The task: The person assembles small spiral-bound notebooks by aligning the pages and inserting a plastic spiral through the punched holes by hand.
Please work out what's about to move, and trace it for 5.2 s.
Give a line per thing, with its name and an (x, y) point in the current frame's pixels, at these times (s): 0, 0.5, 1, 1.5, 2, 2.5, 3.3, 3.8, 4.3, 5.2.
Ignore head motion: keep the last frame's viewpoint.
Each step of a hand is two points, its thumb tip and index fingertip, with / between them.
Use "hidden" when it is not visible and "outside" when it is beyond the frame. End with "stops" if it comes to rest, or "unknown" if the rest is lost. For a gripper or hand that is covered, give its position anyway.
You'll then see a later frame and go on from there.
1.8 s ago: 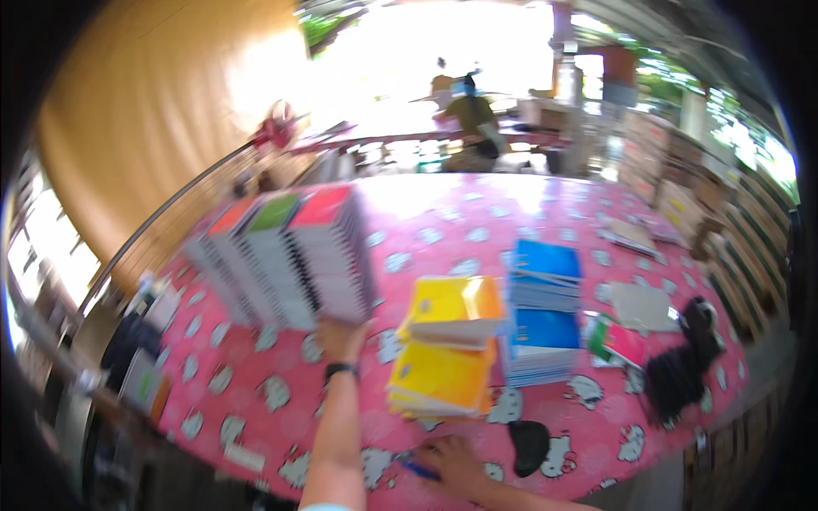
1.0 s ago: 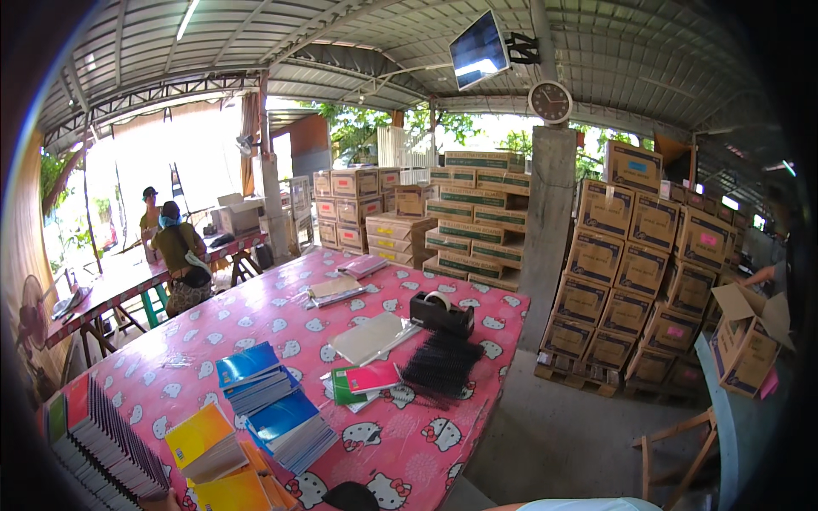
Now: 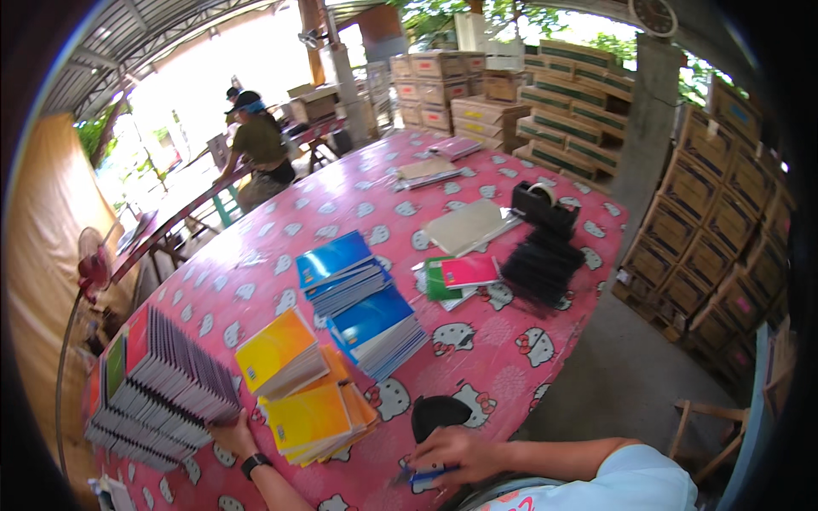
blue-handled cutting pliers: (422, 474) (520, 346) stops
black rubber pad: (438, 414) (438, 414) (433, 418) (424, 374) (435, 371) (435, 371) (435, 371) (435, 371) (435, 371) (428, 372)
small yellow notebook: (307, 416) (307, 416) (301, 419) (349, 480) (425, 450) (428, 456) (424, 454) (431, 452) (427, 451) (416, 459)
black plastic spiral coil: hidden hidden hidden hidden hidden hidden (474, 421) (471, 427) (473, 421) (485, 439)
left hand: (242, 411)/(203, 421) (248, 442)/(244, 434) (280, 422)/(273, 419) (324, 478)/(302, 466) (410, 447)/(404, 434) (448, 450)/(454, 434) (443, 451)/(443, 439) (439, 449)/(438, 439) (446, 448)/(442, 436) (468, 448)/(455, 435)
right hand: (437, 483)/(415, 467) (494, 363)/(500, 334) (441, 415)/(429, 402) (426, 394)/(420, 368) (410, 429)/(405, 422) (486, 281)/(484, 275) (473, 425)/(457, 423) (479, 433)/(465, 430) (467, 424)/(443, 408) (459, 412)/(419, 381)

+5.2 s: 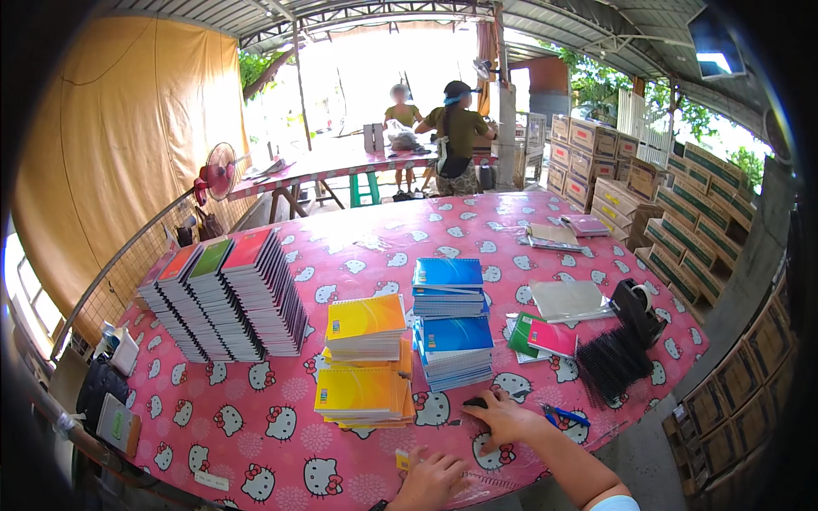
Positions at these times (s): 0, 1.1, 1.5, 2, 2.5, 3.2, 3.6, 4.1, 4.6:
black rubber pad: (477, 405) (483, 476) (471, 456) (462, 430) (471, 423) (471, 423) (464, 426) (477, 427) (477, 427)
small yellow notebook: (424, 465) (442, 477) (437, 477) (444, 473) (447, 472) (424, 477) (285, 450) (302, 441) (302, 441)
small yellow notebook: (358, 390) (358, 390) (358, 390) (358, 390) (358, 390) (358, 390) (358, 390) (375, 382) (348, 383)
black plastic spiral coil: (488, 482) (475, 484) (470, 485) (475, 475) (449, 469) (420, 470) (267, 446) hidden hidden
left hand: (470, 482)/(467, 466) (453, 486)/(445, 452) (435, 480)/(421, 460) (436, 477)/(423, 466) (453, 477)/(447, 465) (430, 475)/(417, 459) (279, 462)/(264, 453) (367, 379)/(366, 362) (347, 366)/(341, 356)
right hand: (481, 451)/(465, 409) (495, 487)/(474, 475) (477, 468)/(466, 454) (465, 455)/(465, 426) (435, 475)/(443, 443) (427, 480)/(423, 464) (464, 432)/(468, 401) (565, 371)/(571, 364) (599, 343)/(603, 340)

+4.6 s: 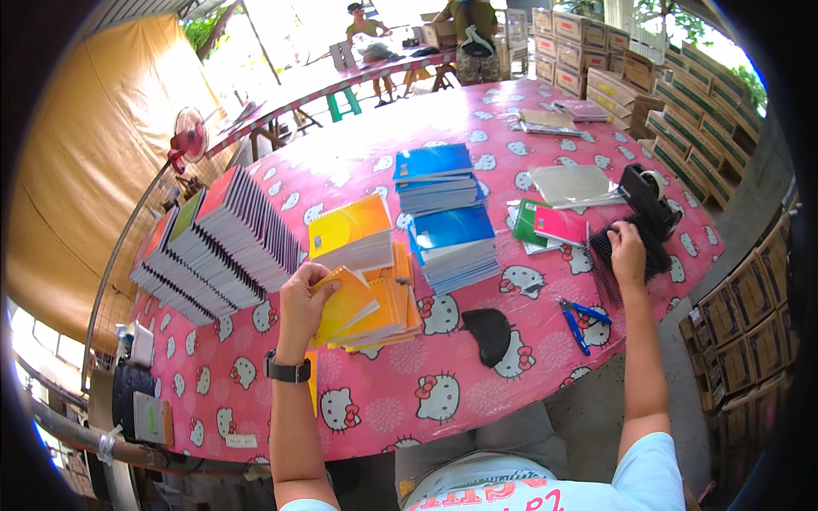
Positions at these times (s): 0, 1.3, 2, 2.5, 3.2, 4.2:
black rubber pad: (488, 333) (488, 333) (488, 333) (488, 333) (486, 334) (488, 383)
small yellow notebook: (340, 304) (382, 345) (425, 372) (434, 384) stops
black plastic spiral coil: (606, 262) (516, 345) (488, 372) (495, 383) (512, 395) (505, 410)
left hand: (338, 285)/(329, 277) (371, 342)/(381, 313) (450, 378)/(455, 362) (462, 392)/(468, 379) (475, 401)/(480, 383) (460, 405)/(453, 394)
right hand: (611, 230)/(615, 227) (506, 360)/(506, 340) (471, 387)/(474, 352) (498, 386)/(486, 375) (494, 355)/(481, 327) (490, 391)/(483, 376)

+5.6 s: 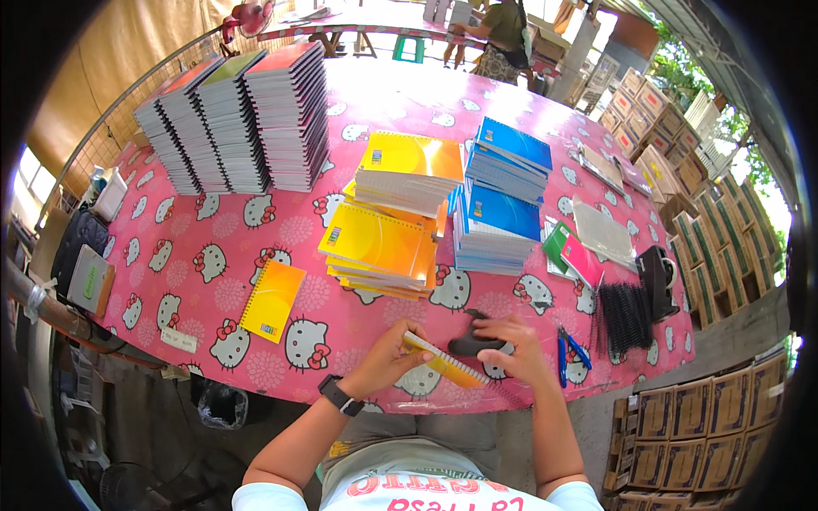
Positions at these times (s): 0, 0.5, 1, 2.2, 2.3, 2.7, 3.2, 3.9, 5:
black rubber pad: (474, 340) (479, 315) stops
small yellow notebook: (445, 362) (446, 359) (452, 364) (449, 386) (439, 383) (252, 317) (276, 303) (273, 295) (273, 295)
small yellow notebook: (372, 243) (372, 243) (372, 243) (372, 243) (372, 243) (372, 243) (372, 243) (340, 220) (457, 368)
black plastic spiral coil: (455, 362) (454, 357) (457, 357) (454, 368) (462, 377) (268, 318) (301, 305) stops
left hand: (429, 358)/(424, 340) (432, 357)/(427, 340) (450, 364)/(445, 347) (441, 360)/(439, 349) (427, 349)/(430, 338) (250, 272)/(254, 266) (322, 304)/(296, 266) (298, 222)/(294, 209) (445, 374)/(471, 370)
right hand: (478, 356)/(480, 333) (476, 337)/(485, 307) (438, 376)/(452, 337) (447, 374)/(449, 349) (459, 362)/(475, 317) (530, 356)/(537, 342) (525, 357)/(527, 349) (518, 357)/(522, 349) (602, 299)/(607, 300)

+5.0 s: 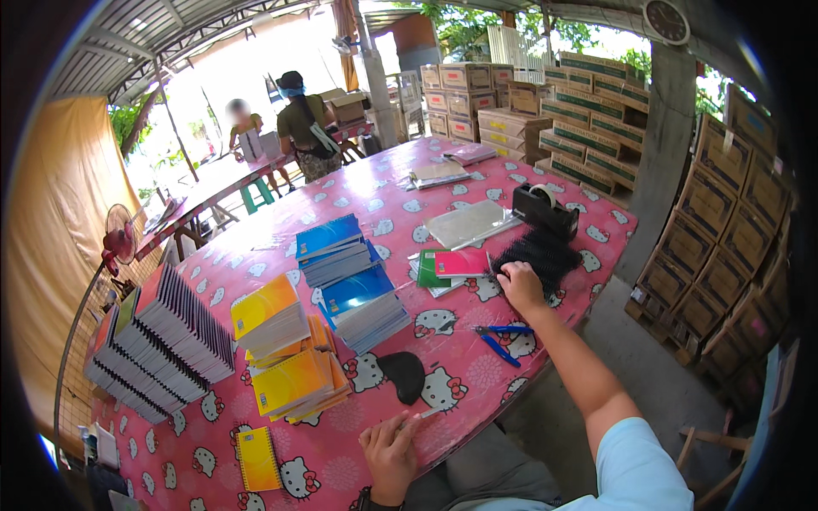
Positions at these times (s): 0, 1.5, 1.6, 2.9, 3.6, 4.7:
black rubber pad: (403, 374) (403, 374) (403, 374) (397, 385) (449, 422) (433, 383)
small yellow notebook: (406, 425) (410, 438) (405, 432) (385, 435) (402, 441) (392, 447)
black plastic spiral coil: (493, 271) (467, 415) (463, 407) (454, 424) (446, 435) (401, 443)
left hand: (405, 435)/(416, 419) (416, 429)/(419, 418) (418, 434)/(421, 423) (439, 431)/(430, 417) (420, 442)/(408, 430) (386, 450)/(375, 438)
right hand: (497, 274)/(502, 270) (470, 404)/(454, 403) (469, 408)/(451, 408) (412, 406)/(390, 376) (473, 416)/(447, 415) (415, 443)/(405, 428)

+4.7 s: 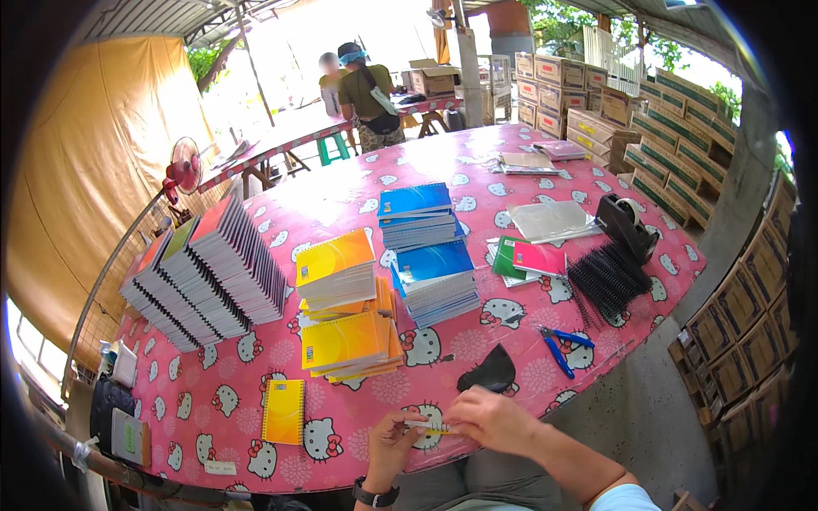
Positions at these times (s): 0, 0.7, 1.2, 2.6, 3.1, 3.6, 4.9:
small yellow notebook: (432, 429) (422, 433) (416, 436) (357, 448) (286, 406) (279, 412) (279, 412)
small yellow notebook: (340, 341) (340, 341) (340, 341) (340, 341) (340, 341) (354, 337) (413, 418)
black plastic spiral coil: (441, 427) (418, 423) (412, 425) (358, 430) (267, 403) hidden (267, 407)
left hand: (423, 430)/(415, 415) (414, 433)/(411, 420) (409, 433)/(408, 422) (344, 423)/(332, 409) (260, 426)/(252, 419) (355, 324)/(347, 311) (432, 416)/(426, 406)
right hand: (457, 430)/(452, 413) (423, 450)/(424, 398) (423, 435)/(415, 416) (375, 449)/(368, 406) (481, 380)/(486, 351) (578, 327)/(583, 314) (561, 288)/(558, 272)

